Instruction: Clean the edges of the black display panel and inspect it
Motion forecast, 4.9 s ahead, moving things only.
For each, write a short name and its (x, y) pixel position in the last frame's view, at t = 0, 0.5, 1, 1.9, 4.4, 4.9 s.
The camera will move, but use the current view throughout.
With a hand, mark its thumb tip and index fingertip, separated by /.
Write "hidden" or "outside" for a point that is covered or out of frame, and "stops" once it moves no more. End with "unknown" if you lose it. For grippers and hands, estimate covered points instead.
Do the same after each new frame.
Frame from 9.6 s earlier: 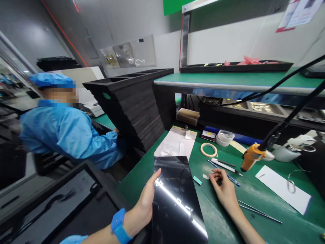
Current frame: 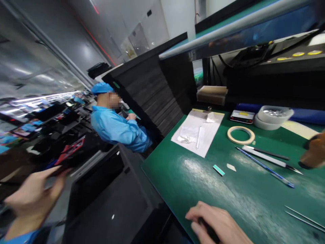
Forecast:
black display panel: hidden hidden (202, 187) hidden (190, 167) (197, 170)

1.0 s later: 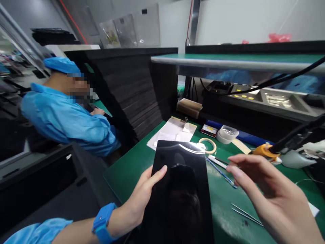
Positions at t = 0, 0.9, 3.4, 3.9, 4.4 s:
black display panel: (179, 197) hidden (171, 176) (179, 180) (189, 188)
left hand: (166, 163)/(163, 163) (136, 150)/(152, 150) (148, 152)/(176, 163) (175, 177)/(180, 180) (186, 193)/(183, 204)

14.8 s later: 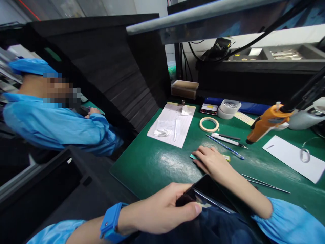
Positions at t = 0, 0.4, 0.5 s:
black display panel: (213, 217) (210, 208) (210, 205)
small teal block: (193, 157) (219, 156) (219, 156)
left hand: (208, 208)/(195, 211) (202, 201)/(198, 206) (201, 198)/(199, 204)
right hand: (193, 158)/(194, 156) (212, 158)/(217, 155) (220, 159)/(225, 157)

